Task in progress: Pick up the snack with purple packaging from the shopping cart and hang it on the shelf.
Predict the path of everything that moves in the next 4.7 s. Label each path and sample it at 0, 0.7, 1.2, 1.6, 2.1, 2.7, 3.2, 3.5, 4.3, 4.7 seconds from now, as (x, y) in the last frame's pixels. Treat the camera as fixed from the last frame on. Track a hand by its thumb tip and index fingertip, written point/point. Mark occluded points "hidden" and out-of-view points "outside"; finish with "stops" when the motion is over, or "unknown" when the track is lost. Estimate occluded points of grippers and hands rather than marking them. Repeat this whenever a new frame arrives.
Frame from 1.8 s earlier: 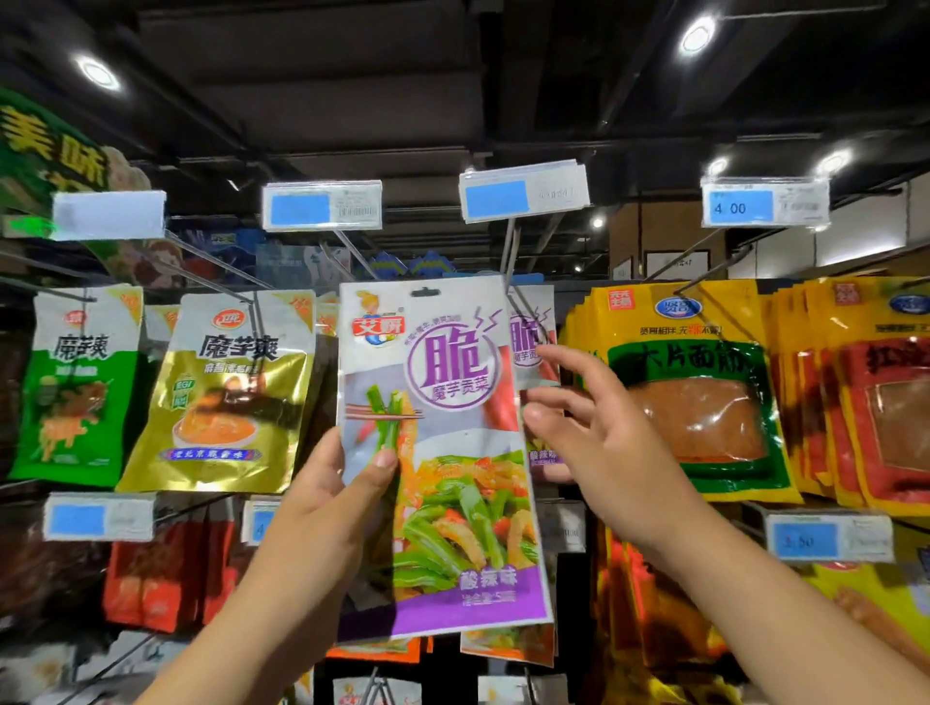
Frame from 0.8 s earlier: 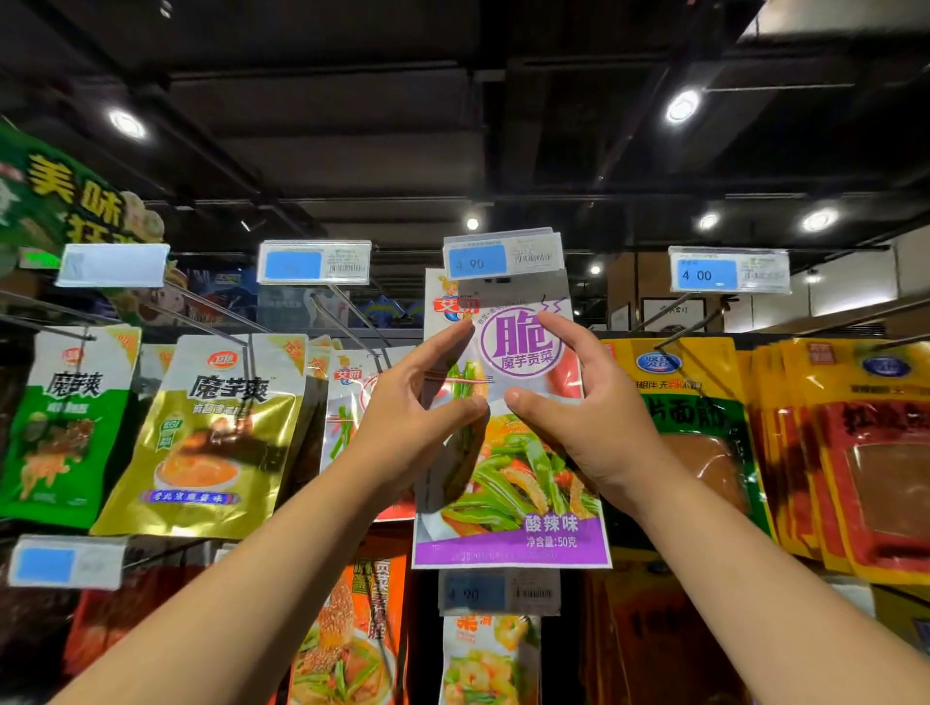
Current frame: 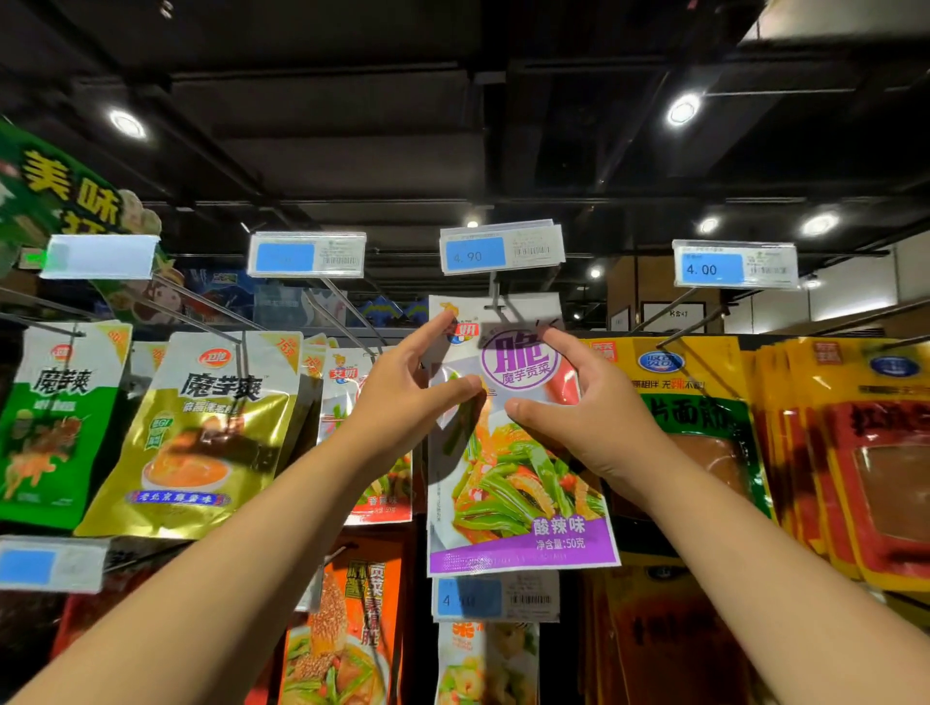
purple and white snack packet: (513, 433) (480, 425) (491, 421) (486, 434) (486, 434) hidden hidden hidden hidden hidden
left hand: (481, 385)/(456, 308) (467, 483)/(470, 399) (479, 485)/(475, 405) (417, 567)/(418, 501) outside unknown
right hand: (508, 406)/(536, 329) (516, 499)/(505, 403) (517, 488)/(529, 416) (577, 540)/(564, 497) outside unknown

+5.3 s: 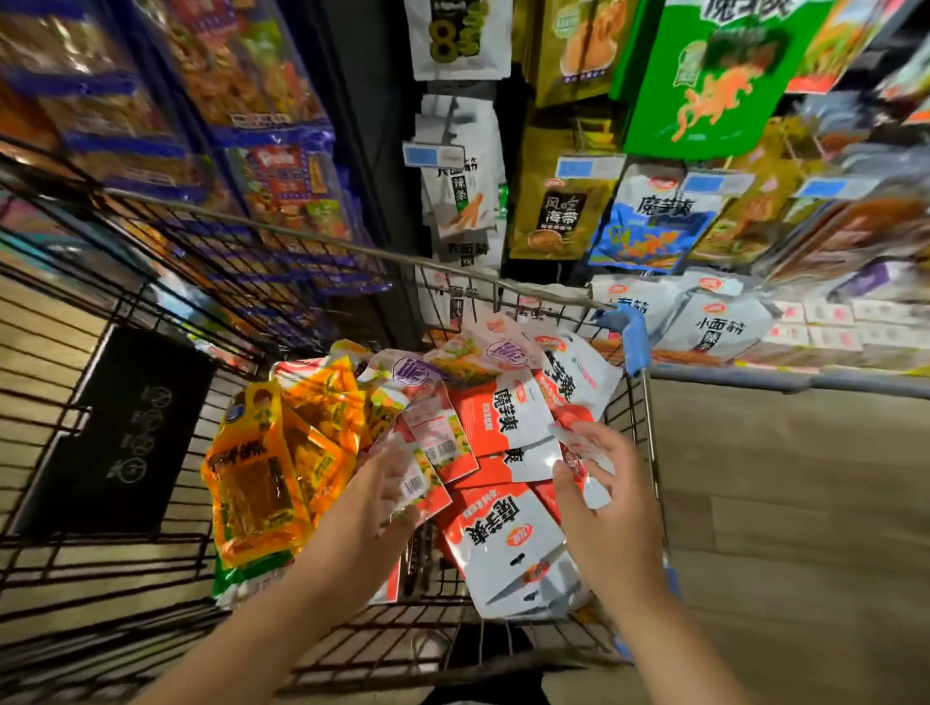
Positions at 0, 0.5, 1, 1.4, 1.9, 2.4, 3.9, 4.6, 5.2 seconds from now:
purple and white snack packet: (487, 352) (493, 348) (502, 362) (481, 377) (461, 464) (528, 466) (519, 472) (433, 463) (243, 454)
purple and white snack packet: (392, 390) (392, 390) (392, 390) (392, 390) (392, 390) (392, 389) (442, 431) (410, 470) (242, 476)
left hand: (414, 496)/(401, 436) (468, 360)/(471, 333) (473, 349)/(468, 341) (433, 351)/(436, 354) (369, 394)/(380, 404) (396, 407)/(390, 389) (441, 445)/(429, 424) (413, 489)/(419, 457) (212, 521)/(241, 471)
right hand: (558, 460)/(571, 422) (539, 388)/(549, 364) (538, 417)/(550, 395) (513, 417)/(540, 386) (447, 465)/(463, 435) (508, 466)/(522, 447) (514, 468)/(519, 448) (437, 470)/(467, 454) (462, 512)/(444, 523)

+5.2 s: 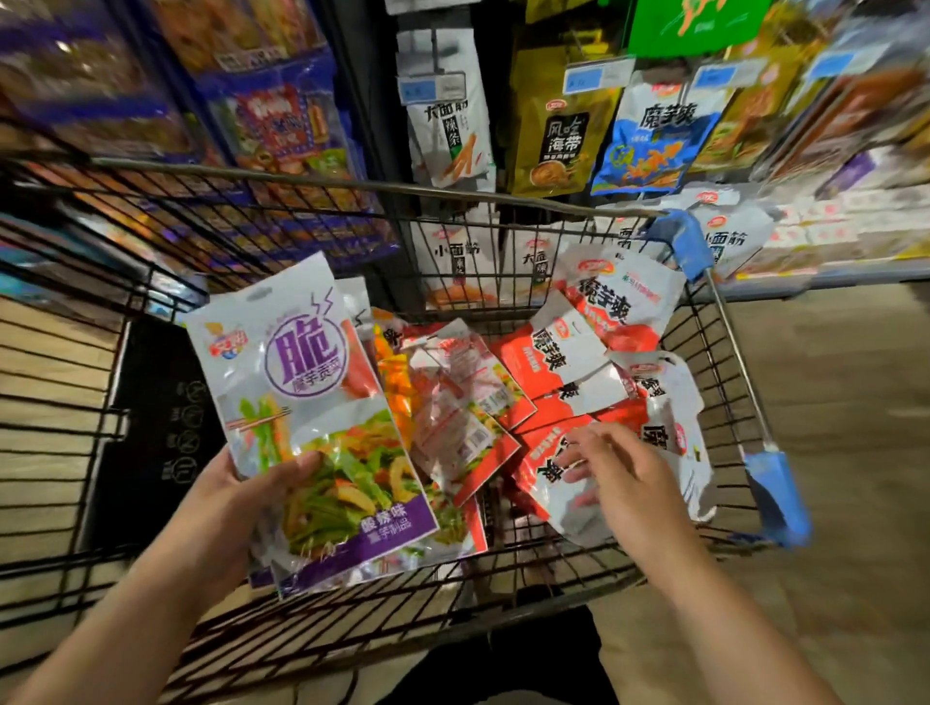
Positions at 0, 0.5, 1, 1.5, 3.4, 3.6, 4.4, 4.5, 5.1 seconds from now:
purple and white snack packet: (310, 424) (266, 447) (242, 425) (648, 322) hidden hidden hidden hidden hidden
purple and white snack packet: (320, 443) (280, 460) (272, 439) hidden hidden hidden hidden hidden hidden
left hand: (322, 480)/(322, 435) (275, 499)/(284, 451) (282, 453)/(284, 413) (590, 376)/(520, 293) unknown
right hand: (571, 427)/(556, 441) (371, 476)/(392, 421) (340, 457)/(342, 427) (685, 364)/(694, 283) unknown

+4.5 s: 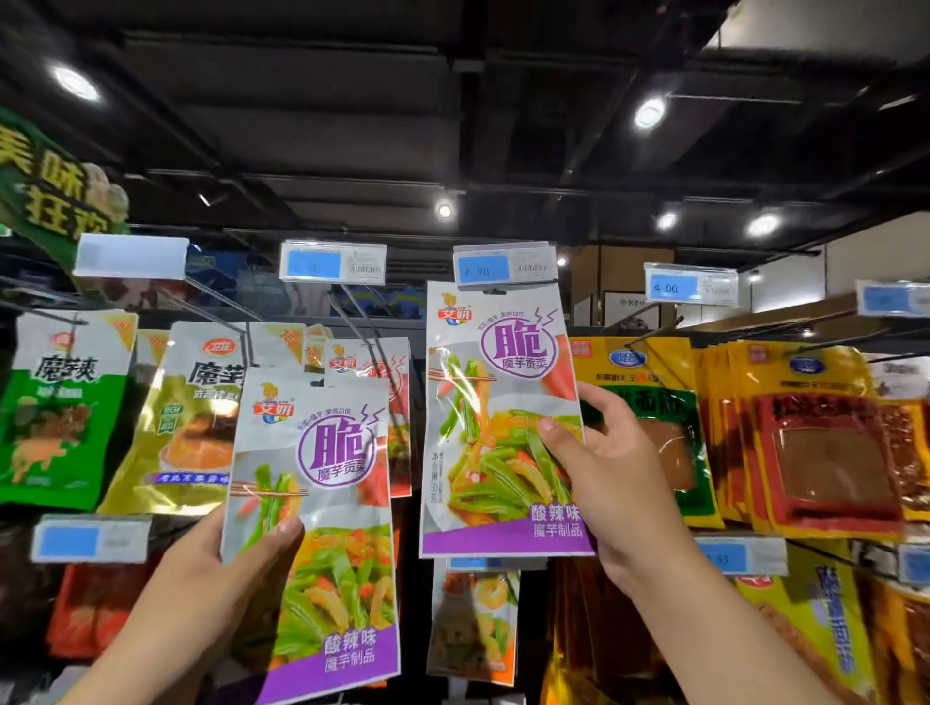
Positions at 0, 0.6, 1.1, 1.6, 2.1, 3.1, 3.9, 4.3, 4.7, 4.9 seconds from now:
purple and white snack packet: (503, 419) (505, 413) (501, 415) (486, 414) (503, 387) hidden hidden hidden hidden hidden
purple and white snack packet: (311, 533) (305, 544) (296, 564) (306, 578) (434, 552) (527, 412) (518, 415) (515, 419) (506, 417) (499, 420)
left hand: (294, 517)/(291, 500) (291, 522)/(288, 494) (281, 530)/(274, 500) (306, 555)/(282, 516) (424, 535)/(406, 501) (497, 394)/(468, 330) (489, 395)/(459, 335) (493, 410)/(477, 368) (477, 445)/(473, 406) (463, 444)/(463, 403)
right hand: (541, 417)/(566, 378) (539, 405)/(562, 378) (527, 417)/(549, 389) (508, 428)/(525, 438) (497, 492)/(516, 442) (534, 384)/(554, 337) (531, 385)/(546, 343) (520, 406)/(536, 352) (521, 443)/(531, 385) (515, 463)/(518, 406)

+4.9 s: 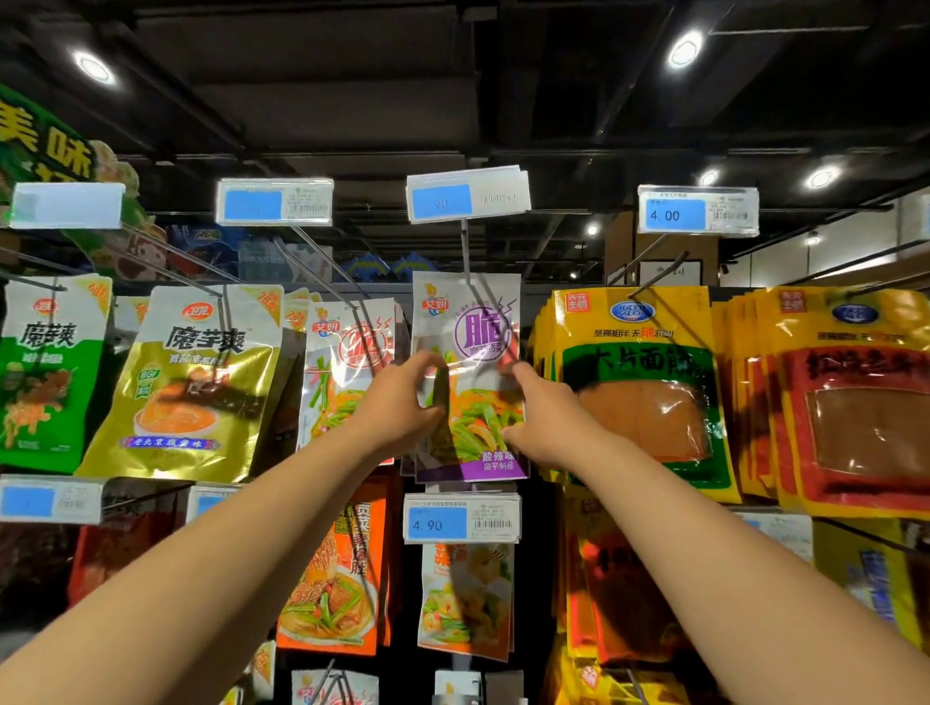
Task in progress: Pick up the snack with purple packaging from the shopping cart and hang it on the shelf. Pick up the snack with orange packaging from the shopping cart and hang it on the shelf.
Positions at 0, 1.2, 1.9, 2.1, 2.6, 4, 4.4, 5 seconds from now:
purple and white snack packet: (469, 378) (199, 605) hidden hidden hidden hidden hidden hidden
left hand: (440, 407)/(442, 364) outside unknown
right hand: (498, 429)/(504, 367) outside unknown

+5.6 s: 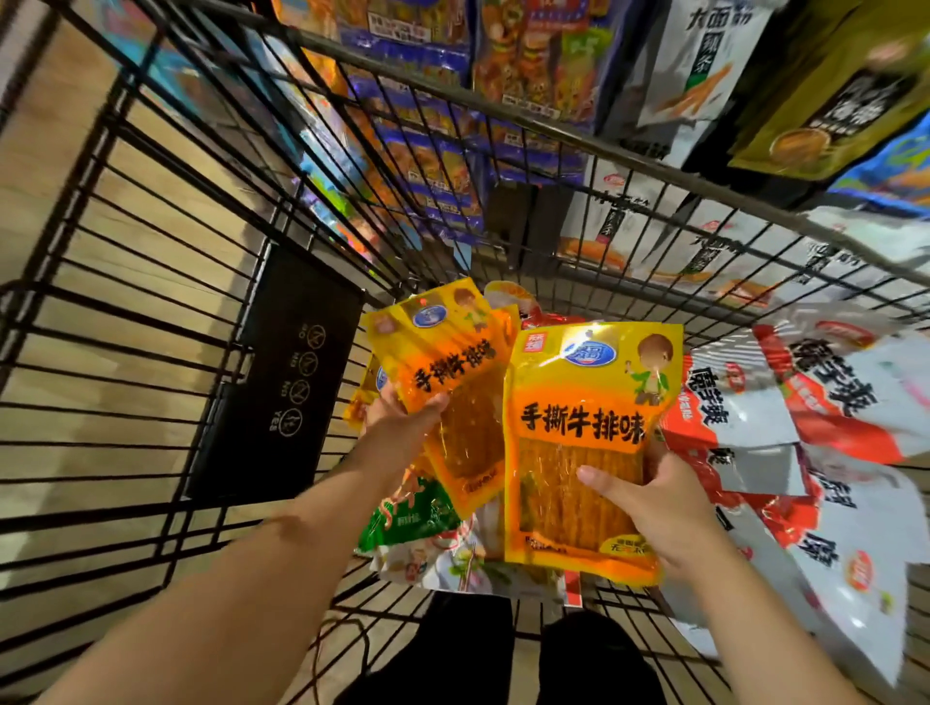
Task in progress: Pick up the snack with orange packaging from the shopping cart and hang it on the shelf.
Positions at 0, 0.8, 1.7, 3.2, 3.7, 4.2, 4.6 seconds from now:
orange snack packet: (586, 451) (690, 419) outside hidden outside outside outside
orange snack packet: (453, 395) (587, 378) outside hidden outside outside outside
left hand: (452, 388)/(433, 376) (681, 354)/(645, 334) unknown
right hand: (573, 467)/(602, 444) (809, 469)/(761, 407) unknown

